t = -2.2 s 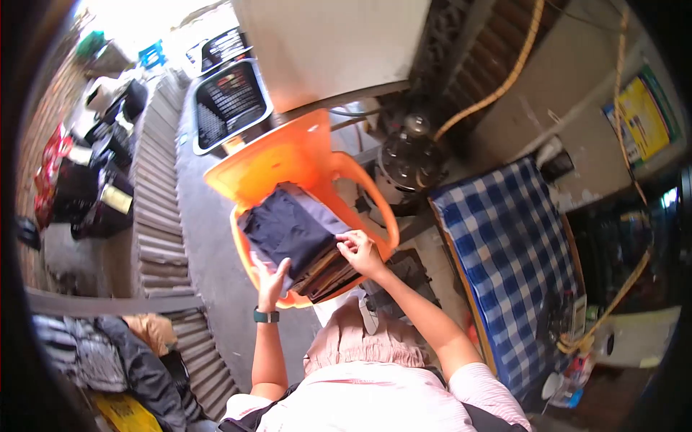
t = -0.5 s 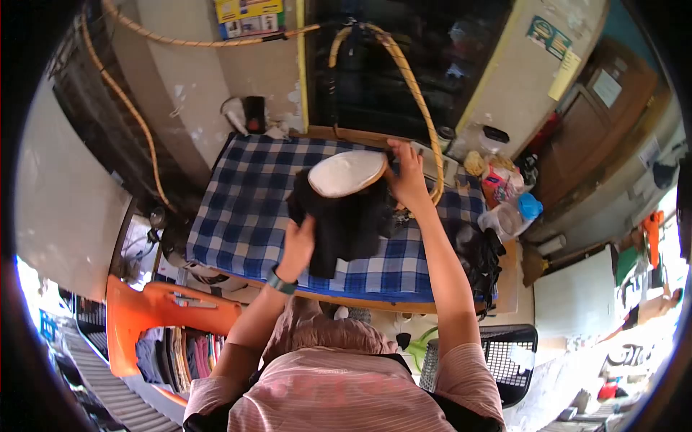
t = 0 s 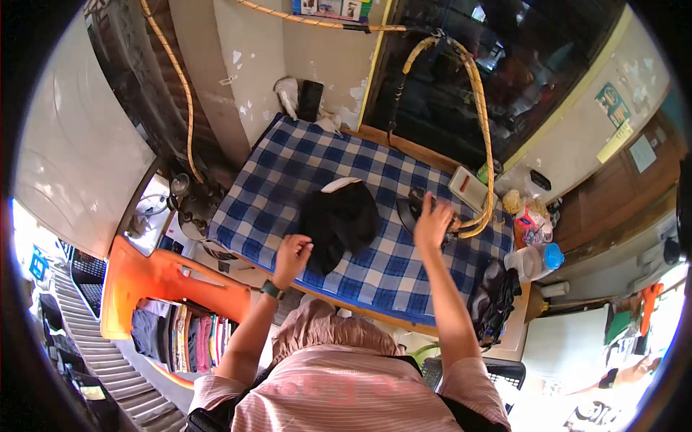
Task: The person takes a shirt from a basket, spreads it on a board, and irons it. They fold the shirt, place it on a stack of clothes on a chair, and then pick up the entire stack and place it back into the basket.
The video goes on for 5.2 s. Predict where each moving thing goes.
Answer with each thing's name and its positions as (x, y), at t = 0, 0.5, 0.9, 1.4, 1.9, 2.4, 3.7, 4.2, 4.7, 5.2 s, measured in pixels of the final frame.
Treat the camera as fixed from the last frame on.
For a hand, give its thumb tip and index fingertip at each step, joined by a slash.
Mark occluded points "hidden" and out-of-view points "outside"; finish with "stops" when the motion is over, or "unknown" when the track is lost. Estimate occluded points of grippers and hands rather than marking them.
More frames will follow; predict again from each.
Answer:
black tank top: (337, 221) (341, 213) (342, 212) (368, 227) (381, 236) (364, 186) (330, 247) (331, 255) (324, 233) (298, 222)
left hand: (313, 244)/(307, 234) (310, 209)/(314, 205) (306, 204)/(306, 184) (328, 197)/(350, 203) (304, 210)/(322, 224) (299, 164)/(295, 163) (283, 222)/(279, 220) (310, 203)/(296, 208) (268, 155)/(295, 166) (268, 146)/(267, 150)
right hand: (414, 213)/(418, 195) (374, 209)/(375, 205) (377, 214)/(379, 203) (425, 202)/(399, 183) (465, 241)/(447, 209) (442, 211)/(445, 203) (374, 255)/(379, 253) (354, 232)/(370, 240) (391, 252)/(386, 240) (355, 258)/(352, 241)

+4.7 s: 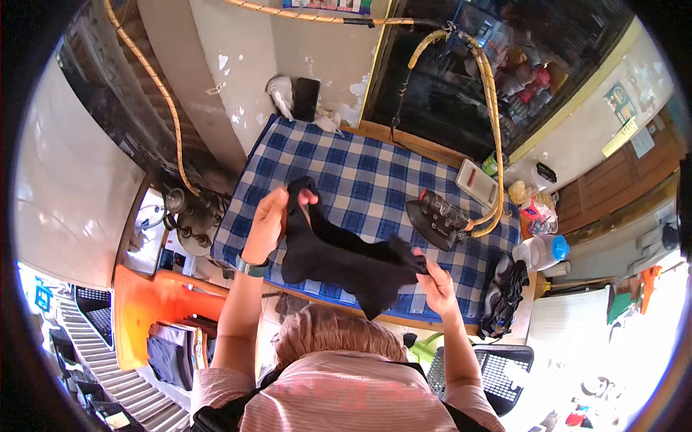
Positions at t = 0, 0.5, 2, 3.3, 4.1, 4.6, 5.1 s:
black tank top: (348, 262) (322, 256) (348, 246) stops
left hand: (278, 186)/(309, 193) (279, 177)/(276, 180) (277, 190)/(257, 163) (311, 259)/(305, 245) (361, 216)/(363, 195) (372, 301)/(379, 287) (378, 302)/(377, 295)
right hand: (415, 271)/(410, 259) (383, 285)/(377, 264) (485, 203)/(471, 196) (384, 245)/(391, 246) (390, 199)/(393, 198) (431, 211)/(438, 192) (431, 209)/(435, 213)

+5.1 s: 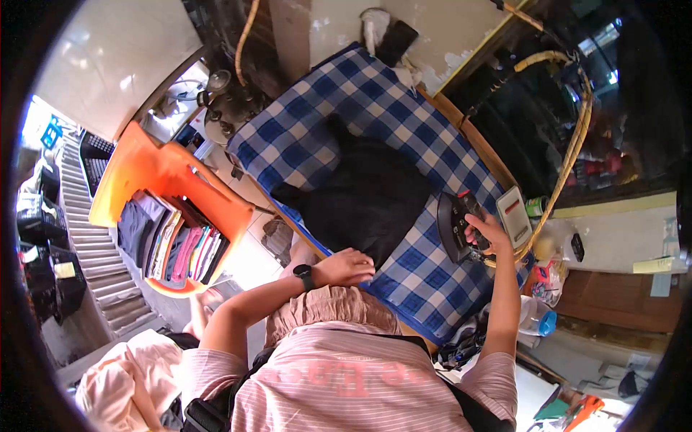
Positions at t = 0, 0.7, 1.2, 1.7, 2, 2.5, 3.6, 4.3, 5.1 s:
black steam iron: (461, 225) (325, 221) (357, 177) (419, 177) (468, 195) (472, 206) (465, 212) (356, 226) (445, 261)
black tank top: (362, 200) (372, 186) (351, 199) (364, 180) (364, 180) (345, 203) (339, 218) (318, 213) (350, 177)
left hand: (365, 273)/(368, 266) (272, 179)/(267, 179) (274, 179)/(266, 178) (332, 122)/(333, 112) (342, 117)/(334, 108) (295, 149)/(299, 140) (268, 180)/(268, 177) (272, 176)/(269, 188) (387, 248)/(406, 225)
right hand: (465, 213)/(465, 219) (313, 223)/(331, 203) (350, 182)/(372, 170) (420, 168)/(428, 185) (471, 180)/(481, 182) (394, 241)/(398, 231) (469, 201)/(471, 207) (360, 227)/(375, 216) (456, 252)/(459, 258)

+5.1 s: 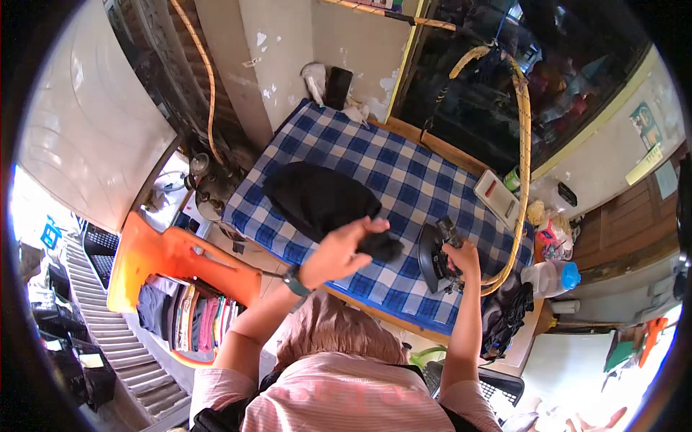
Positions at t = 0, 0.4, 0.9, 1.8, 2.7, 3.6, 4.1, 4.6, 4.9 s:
black steam iron: (440, 256) (433, 253) (351, 249) (446, 246) stops
black tank top: (322, 203) (340, 239) (322, 228) (326, 238) (329, 245) (152, 310) (152, 304) stops
small black garment with strings: hidden hidden hidden hidden hidden hidden (506, 314) (516, 303) (542, 304)
left hand: (370, 249)/(378, 225) (306, 232)/(301, 228) (294, 221)/(282, 221) (333, 278)/(327, 278) (323, 248)/(313, 242) (144, 316)/(145, 314) (161, 242)/(139, 255) (285, 196)/(270, 179) (338, 214)/(336, 194)
right hand: (446, 244)/(451, 248) (434, 245)/(443, 240) (355, 248)/(365, 236) (337, 267)/(339, 252) (386, 249)/(386, 241) (264, 323)/(261, 316) (356, 296)/(358, 284) (521, 303)/(527, 305) (561, 283)/(558, 278)

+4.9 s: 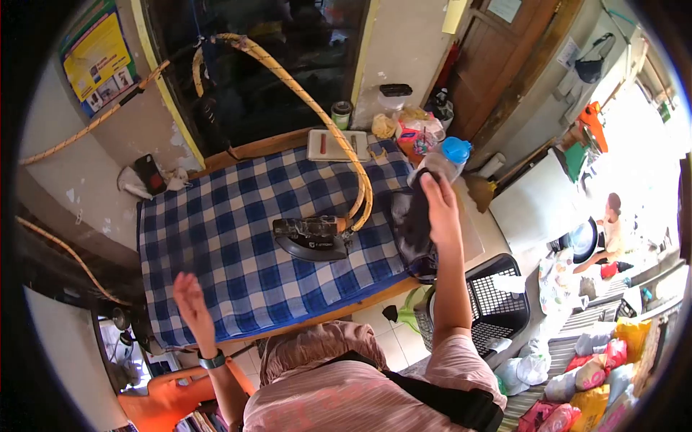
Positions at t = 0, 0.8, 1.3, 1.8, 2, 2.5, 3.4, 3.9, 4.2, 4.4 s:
small black garment with strings: (417, 211) (236, 288) (235, 290) (237, 286) (214, 278) (176, 273) (230, 283) stops
left hand: (193, 286)/(182, 272) (219, 293)/(215, 285) (233, 273)/(224, 266) (212, 262)/(230, 266) (180, 265)/(197, 262) (161, 287)/(156, 287) (220, 305)/(210, 302) (212, 313)/(210, 307) (212, 310)/(211, 304) (205, 303)/(204, 298)
right hand: (425, 175)/(423, 171) (264, 248)/(256, 234) (248, 290)/(243, 280) (274, 287)/(279, 271) (273, 265)/(260, 263) (237, 270)/(241, 244) (256, 271)/(258, 262) (279, 291)/(270, 285) stops

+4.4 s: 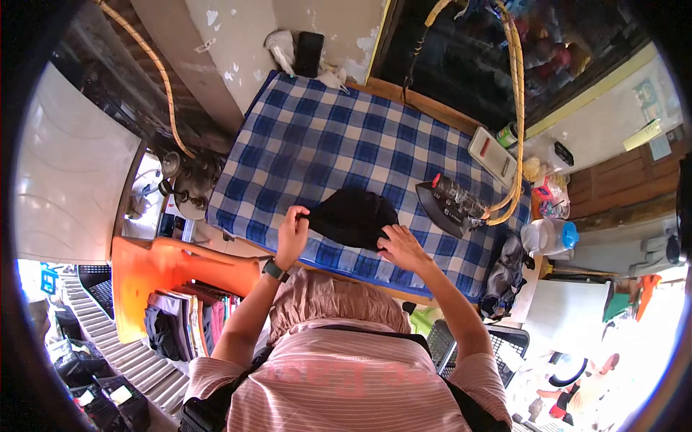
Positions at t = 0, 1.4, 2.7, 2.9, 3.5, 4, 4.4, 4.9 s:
black steam iron: (450, 205) (450, 205) (297, 255) (313, 231) (421, 182) (416, 164) (416, 164) (389, 193)
small black garment with strings: (353, 218) (341, 212) (341, 212) (341, 212) (334, 224) (332, 162) (323, 205) (314, 218)
left hand: (303, 217)/(306, 212) (324, 245)/(325, 235) (236, 255)/(224, 250) (246, 238)/(233, 234) (311, 235)/(299, 232) (304, 216)/(294, 212) (304, 254)/(292, 246) (294, 247)/(289, 248)
right hand: (383, 250)/(384, 245) (415, 235)/(413, 214) (303, 251)/(311, 240) (328, 223)/(332, 204) (416, 169)/(433, 154) (384, 158)/(377, 148) (421, 197)/(416, 178) (409, 188)/(415, 178)

